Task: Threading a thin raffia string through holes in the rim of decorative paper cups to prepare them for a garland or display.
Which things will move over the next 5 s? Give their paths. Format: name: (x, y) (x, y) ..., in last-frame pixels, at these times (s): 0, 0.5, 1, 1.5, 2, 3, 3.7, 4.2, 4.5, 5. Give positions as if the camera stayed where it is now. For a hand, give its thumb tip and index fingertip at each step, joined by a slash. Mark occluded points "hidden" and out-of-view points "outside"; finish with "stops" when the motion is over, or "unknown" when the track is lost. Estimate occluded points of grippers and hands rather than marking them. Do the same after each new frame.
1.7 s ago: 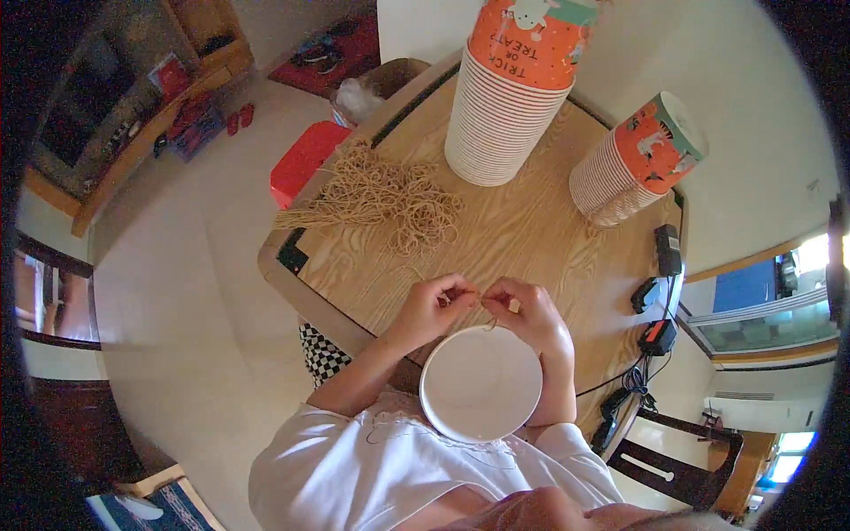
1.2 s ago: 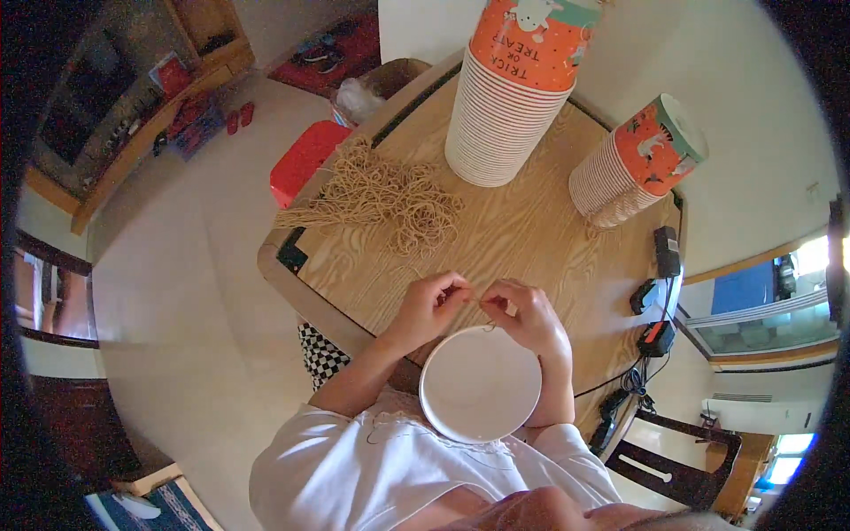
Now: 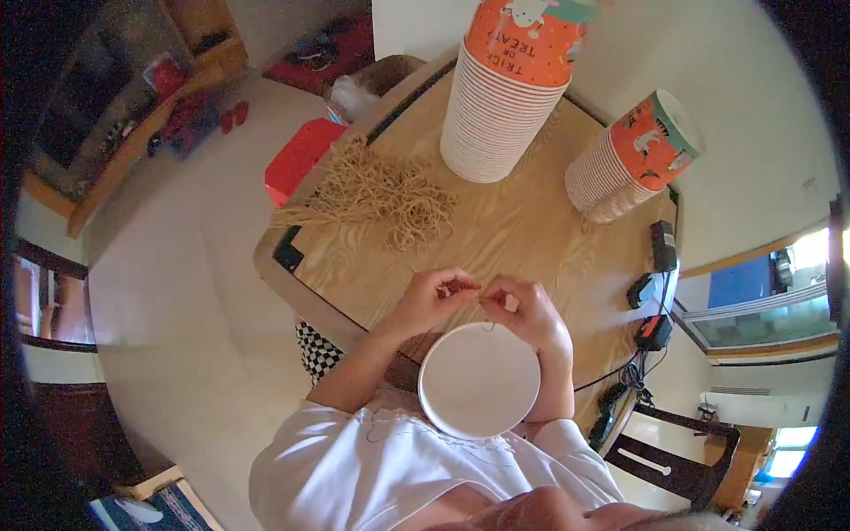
orange paper cup with white interior: (478, 380) (489, 383) (494, 381) (493, 378) (484, 387) (472, 395) (482, 392) (479, 393) (464, 436) (462, 336)
thin raffia string: (478, 295) (482, 295) (486, 298) (492, 298) (470, 309) (478, 325) (423, 307) (408, 332) (407, 410) (393, 382)
left hand: (470, 291)/(470, 287) (473, 288)/(474, 285) (476, 300)/(478, 297) (486, 299)/(487, 296) (478, 291)/(476, 291) (477, 322)/(473, 316) (413, 322)/(414, 320) (326, 347)/(347, 334) (335, 450)/(360, 453) (293, 430)/(307, 444)
right hand: (488, 304)/(489, 299) (494, 303)/(490, 293) (491, 307)/(492, 298) (494, 304)/(497, 297) (490, 330)/(493, 324) (487, 337)/(487, 334) (516, 342)/(514, 339) (541, 314)/(539, 310) (435, 314)/(426, 305) (502, 301)/(474, 267)

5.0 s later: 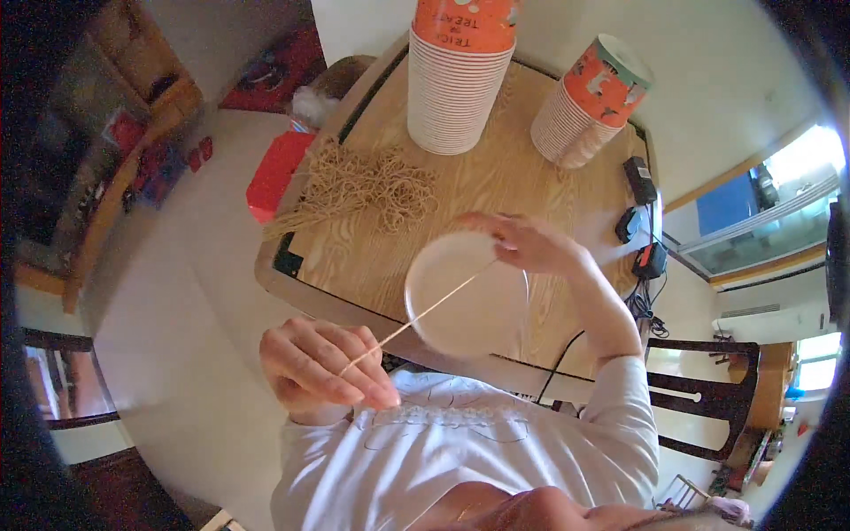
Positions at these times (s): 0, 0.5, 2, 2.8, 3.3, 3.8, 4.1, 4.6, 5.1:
orange paper cup with white interior: (467, 293) (481, 289) (466, 341) (461, 323) (467, 323) (456, 320) (468, 337) stops
thin raffia string: (414, 320) (429, 331) (452, 275) (450, 325) (582, 410) (484, 327) (476, 294) (492, 275) (498, 274)
left hand: (330, 393)/(347, 399) (362, 314)/(367, 257) (449, 285)/(461, 239) (422, 379)/(418, 372) (423, 370)/(422, 365) (381, 330)/(381, 324) (496, 319)/(498, 272) (489, 287)/(484, 281) (493, 283)/(488, 279)
right hand: (497, 253)/(464, 226) (508, 359)/(499, 343) (460, 282)/(469, 272) (475, 312)/(476, 307) (722, 399)/(717, 393) (534, 303)/(535, 292) (489, 305)/(485, 291) (508, 278)/(506, 271) (508, 281)/(510, 276)

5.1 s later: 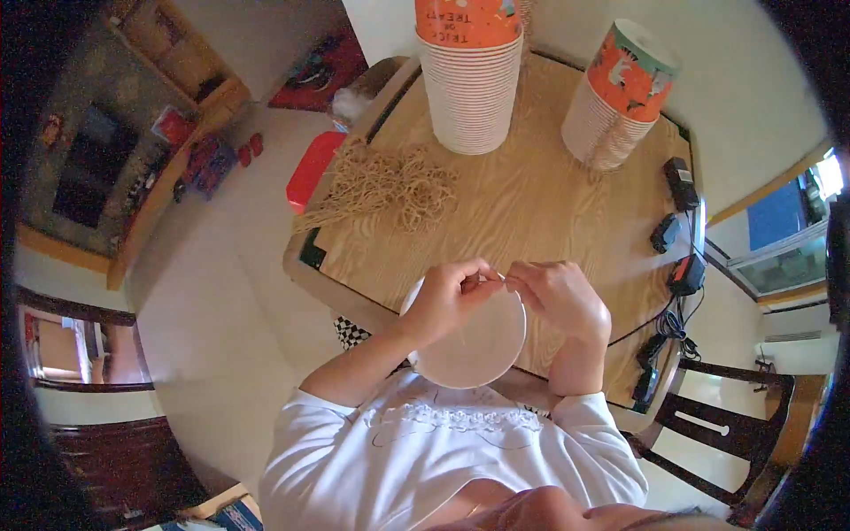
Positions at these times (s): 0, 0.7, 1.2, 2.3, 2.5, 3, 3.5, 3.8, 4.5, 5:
orange paper cup with white interior: (471, 339) (457, 317) (456, 318) (458, 316) (458, 315) (457, 314) (457, 315) (457, 315) (493, 348) (500, 347)
thin raffia string: (502, 279) (481, 253) (483, 253) (483, 255) (485, 256) (484, 256) (478, 287) (470, 300) (480, 362) (484, 373)
left hand: (495, 287)/(492, 283) (477, 265)/(475, 263) (481, 262)/(477, 261) (477, 267)/(474, 263) (476, 266)/(470, 265) (477, 263)/(469, 260) (479, 262)/(469, 258) (473, 257)/(469, 249) (480, 282)/(483, 284) (487, 281)/(494, 281)
right hand: (512, 287)/(516, 282) (492, 259)/(492, 240) (496, 263)/(499, 253) (495, 260)/(499, 255) (500, 249)/(501, 244) (499, 254)/(499, 250) (499, 259)/(491, 248) (500, 255)/(496, 249) (486, 277)/(484, 269) (488, 271)/(484, 265)

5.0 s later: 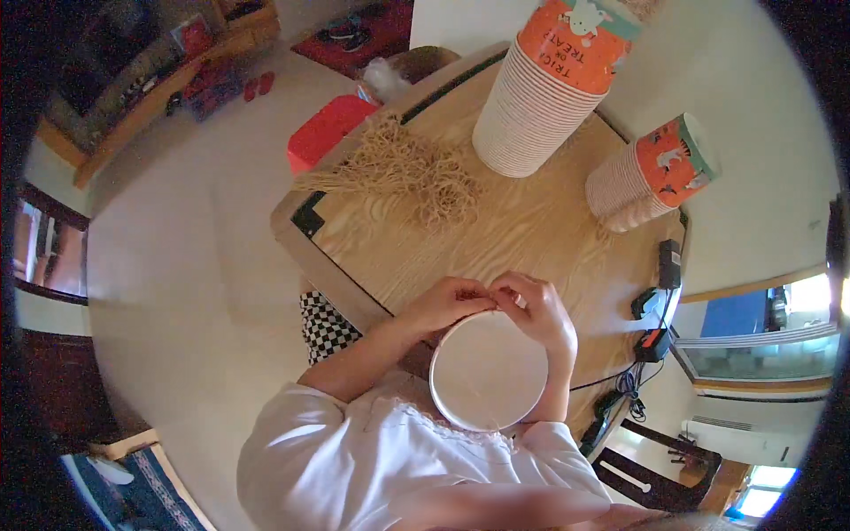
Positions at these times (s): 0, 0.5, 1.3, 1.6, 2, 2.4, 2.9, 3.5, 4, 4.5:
orange paper cup with white interior: (489, 370) (488, 372) (489, 374) (489, 373) (485, 368) (468, 358) (483, 372) stops
thin raffia string: (467, 392) (465, 393) (464, 389) (468, 384) (466, 380) (416, 363) (448, 381) (462, 396) stops
left hand: (492, 304)/(496, 304) (488, 299)/(489, 302) (482, 304)/(479, 306) (472, 310)/(472, 307) (462, 305)/(459, 301) (412, 309)/(415, 308) (479, 313)/(488, 303) (483, 295)/(481, 301) (483, 294)/(488, 296) (482, 302)/(484, 298)

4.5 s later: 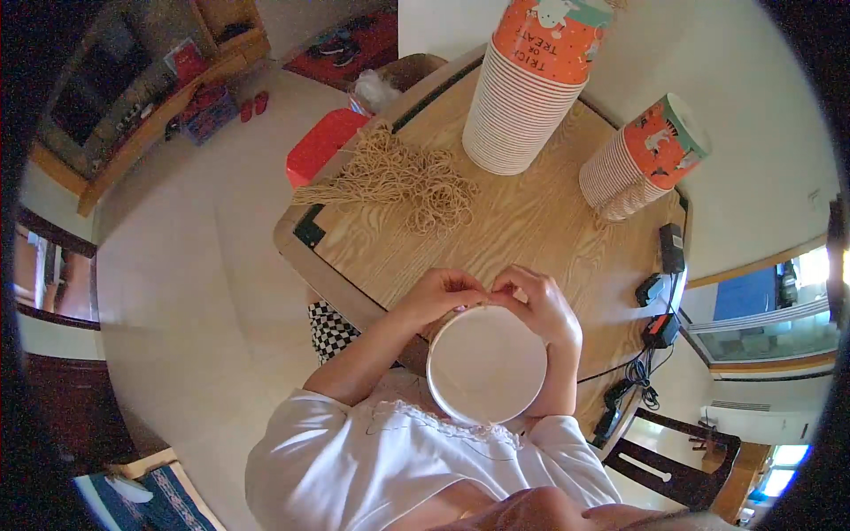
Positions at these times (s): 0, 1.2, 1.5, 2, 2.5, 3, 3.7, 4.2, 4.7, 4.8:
thin raffia string: (465, 392) (466, 296) (470, 297) (477, 291) (475, 302) (460, 344) (468, 344) stops
left hand: (481, 300)/(483, 295) (467, 284)/(469, 282) (464, 281)/(466, 277) (477, 294)/(476, 282) (472, 295)/(470, 293) (472, 294)/(473, 291) (468, 294)/(467, 297) (467, 294)/(465, 295) (478, 296)/(473, 295) (479, 296)/(474, 294)

